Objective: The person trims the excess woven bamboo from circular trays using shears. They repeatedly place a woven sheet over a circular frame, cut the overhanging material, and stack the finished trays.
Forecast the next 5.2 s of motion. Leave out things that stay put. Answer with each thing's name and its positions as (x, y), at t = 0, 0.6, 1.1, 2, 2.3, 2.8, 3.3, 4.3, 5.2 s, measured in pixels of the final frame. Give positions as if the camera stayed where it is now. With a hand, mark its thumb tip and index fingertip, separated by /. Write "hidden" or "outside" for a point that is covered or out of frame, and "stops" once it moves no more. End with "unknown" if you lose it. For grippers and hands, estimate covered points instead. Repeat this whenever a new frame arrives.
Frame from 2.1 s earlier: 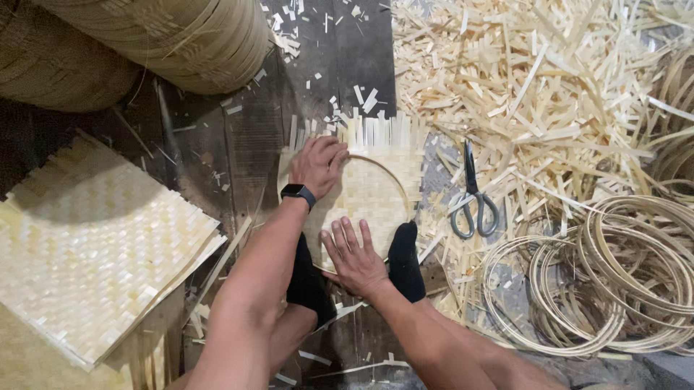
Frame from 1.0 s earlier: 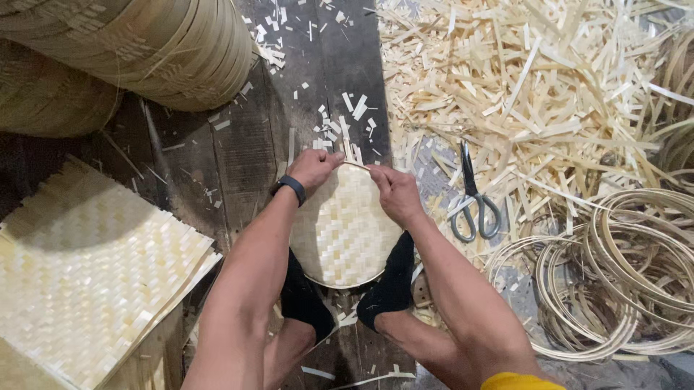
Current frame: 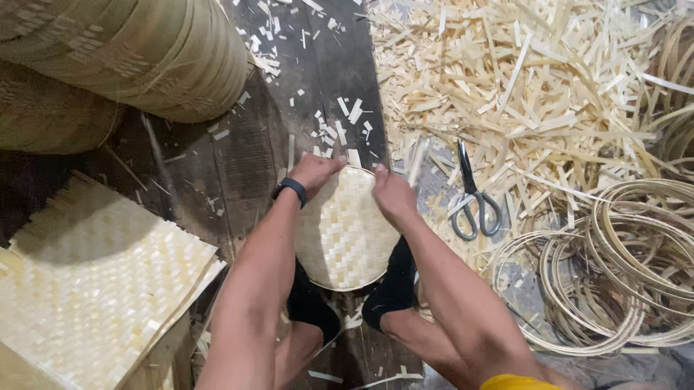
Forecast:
round woven bamboo tray: (344, 227) (350, 236) (355, 213) (338, 205) (318, 222) (324, 221) (333, 235) (335, 241) (335, 248)
round wooden mold: hidden hidden hidden (337, 212) (318, 222) (325, 226) (333, 237) (335, 240) (335, 248)
black metal shears: (472, 197) (472, 197) (472, 197) (472, 197) (465, 194) (460, 215) (412, 218) (398, 208) (403, 211)
left hand: (347, 159)/(333, 179) (300, 182)/(301, 207) (304, 161)/(298, 184) (315, 217)/(278, 196) (359, 216)/(288, 200) (355, 233)/(291, 194) (366, 251)/(315, 199) (355, 270)/(339, 203) (362, 281)/(345, 209)
right hand: (378, 164)/(382, 184) (310, 177)/(344, 182) (407, 172)/(415, 187) (469, 123)/(480, 132) (471, 208)/(476, 197) (451, 237)/(456, 239) (412, 233)/(429, 216) (410, 223)/(430, 217) (417, 221)/(428, 212)

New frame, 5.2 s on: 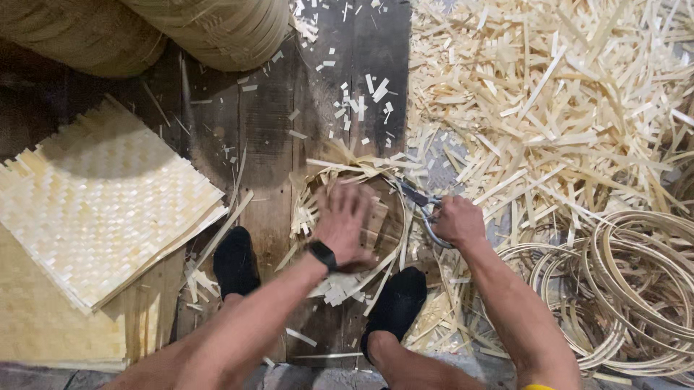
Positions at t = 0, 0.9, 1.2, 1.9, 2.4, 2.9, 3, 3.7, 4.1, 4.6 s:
black metal shears: (423, 203) (426, 204) (425, 202) (437, 205) (427, 210) (426, 202) (423, 195) (415, 190) (418, 195) (418, 198)
left hand: (373, 259)/(371, 187) (362, 265)/(365, 193) (366, 262)/(373, 199) (377, 251)/(350, 192) (388, 228)/(333, 192) (384, 249)/(351, 190) (381, 257)/(356, 193) (392, 234)/(355, 188) (382, 253)/(372, 200) (372, 268)/(385, 216)
right hand: (435, 215)/(448, 208) (431, 211)/(448, 207) (432, 208)/(443, 205) (444, 215)/(457, 210) (425, 222)/(453, 219) (434, 218)/(454, 203) (434, 213)/(447, 198) (436, 205)/(445, 196) (448, 200)/(452, 201) (433, 210)/(442, 205)

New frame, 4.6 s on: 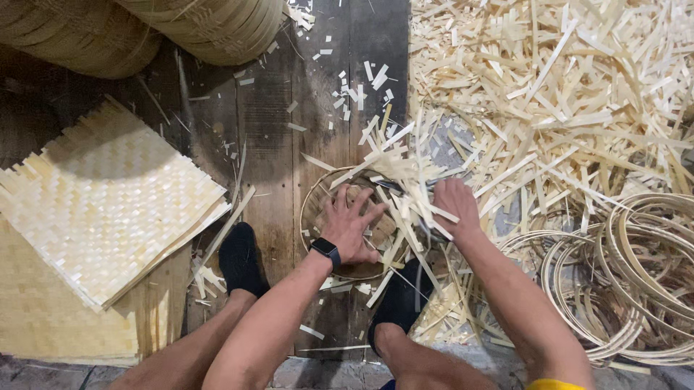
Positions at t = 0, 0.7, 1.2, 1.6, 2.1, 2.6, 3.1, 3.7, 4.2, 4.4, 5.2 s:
round woven bamboo tray: (351, 222) (347, 224) (345, 223) (346, 223) (346, 200) (352, 217) (352, 217) (359, 220) (350, 219) (350, 220) (351, 204)
round wooden mold: (351, 222) (347, 224) (346, 222) (347, 222) (348, 200) (352, 217) (352, 217) (360, 219) (350, 219) (350, 221) (350, 206)
black metal shears: (418, 188) (429, 197) (429, 199) (437, 197) (510, 177) stops
left hand: (373, 261)/(384, 208) (386, 246)/(365, 186) (376, 254)/(364, 191) (368, 259)/(371, 198) (362, 198)/(330, 171) (349, 170)/(331, 138) (360, 118)/(351, 109) (365, 164)/(356, 160) (302, 201)/(299, 200) (303, 202)/(297, 202) (317, 234)/(321, 232)
right hand: (435, 200)/(444, 194) (439, 205)/(444, 193) (435, 213)/(445, 192) (439, 204)/(447, 200) (421, 223)/(441, 209) (410, 208)/(437, 175) (432, 153)/(444, 153) (406, 211)/(409, 210) (403, 219)/(404, 222) (402, 219)/(403, 223) (392, 231)/(391, 238)

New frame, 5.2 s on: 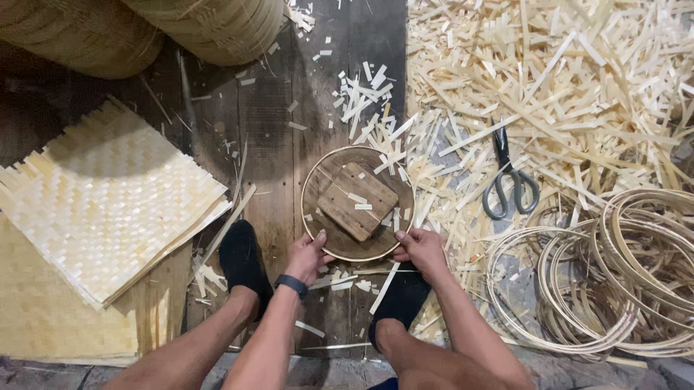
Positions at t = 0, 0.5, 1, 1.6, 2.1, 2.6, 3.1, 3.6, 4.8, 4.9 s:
round woven bamboo tray: (358, 204) (382, 180) (392, 174) (350, 184) (316, 183) (343, 188) (369, 152) outside outside outside
round wooden mold: (358, 204) (393, 197) (401, 194) (403, 216) (356, 190) stops
left hand: (323, 233)/(327, 232) (348, 209)/(348, 182) (359, 193)/(359, 174) (313, 167)/(322, 159) (255, 143)/(259, 143) (414, 199)/(388, 170) (346, 214)/(358, 196) outside outside outside
right hand: (397, 231)/(396, 238) (379, 205)/(416, 182) (387, 211)/(408, 192) (428, 235)/(413, 216) (409, 230)/(393, 226) (399, 261)/(402, 257) (400, 256)/(400, 254) (403, 250)/(404, 248) outside outside

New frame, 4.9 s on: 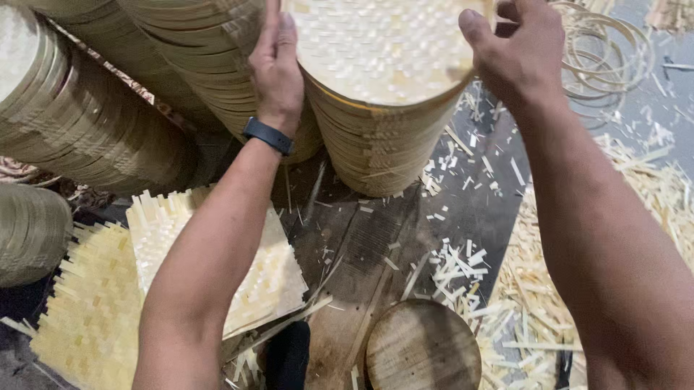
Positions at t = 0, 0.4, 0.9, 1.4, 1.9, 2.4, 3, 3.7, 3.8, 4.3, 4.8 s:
round woven bamboo tray: (385, 38) (381, 51) (397, 65) hidden hidden hidden hidden hidden hidden hidden hidden
square woven bamboo sheet: (233, 271) (233, 271) (233, 271) (222, 255) (223, 276) (435, 373) (412, 340) (433, 349) stops
left hand: (281, 26)/outside (286, 32)/(281, 15) (280, 37)/(289, 52) (248, 322)/(247, 286) (221, 315)/(236, 299) outside (345, 317)/(340, 314) (356, 306)/(341, 288) (358, 303)/(345, 285) (461, 339)/(470, 349) (423, 322)/(420, 342)
right hand: (468, 17)/outside (482, 40)/(476, 33) unknown

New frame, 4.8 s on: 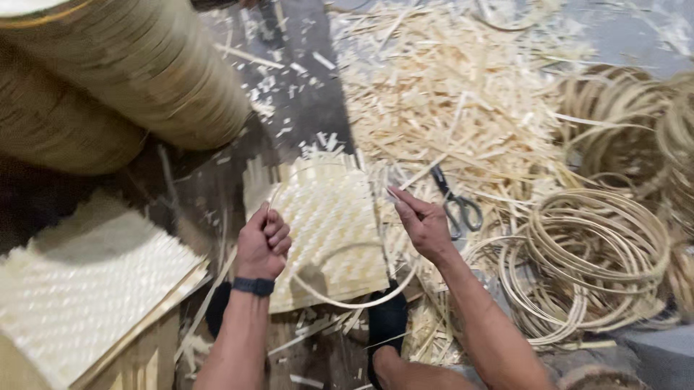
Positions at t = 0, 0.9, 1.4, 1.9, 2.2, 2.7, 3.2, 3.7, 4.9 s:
square woven bamboo sheet: (320, 233) (320, 233) (320, 233) (320, 233) (320, 233) (320, 233) (320, 233) (304, 213) (321, 231)
thin bamboo hoop: (342, 233) (328, 206) (320, 198) (316, 235) (315, 233) (315, 233) (316, 235) (311, 225) (323, 234)
left hand: (267, 201)/(273, 216) (248, 203)/(256, 220) (235, 219)/(250, 209) (265, 245)/(261, 239) (264, 245)/(259, 240) (263, 246)/(258, 240) (265, 248)/(260, 245) (300, 184)/(297, 174) (297, 181)/(293, 191)
right hand: (398, 201)/(393, 184) (412, 200)/(404, 228) (390, 194)/(389, 195) (363, 217)/(368, 212) (362, 217)/(367, 212) (362, 216)/(365, 214) (362, 217)/(366, 211) (290, 285)/(285, 248) (336, 181)/(345, 201)

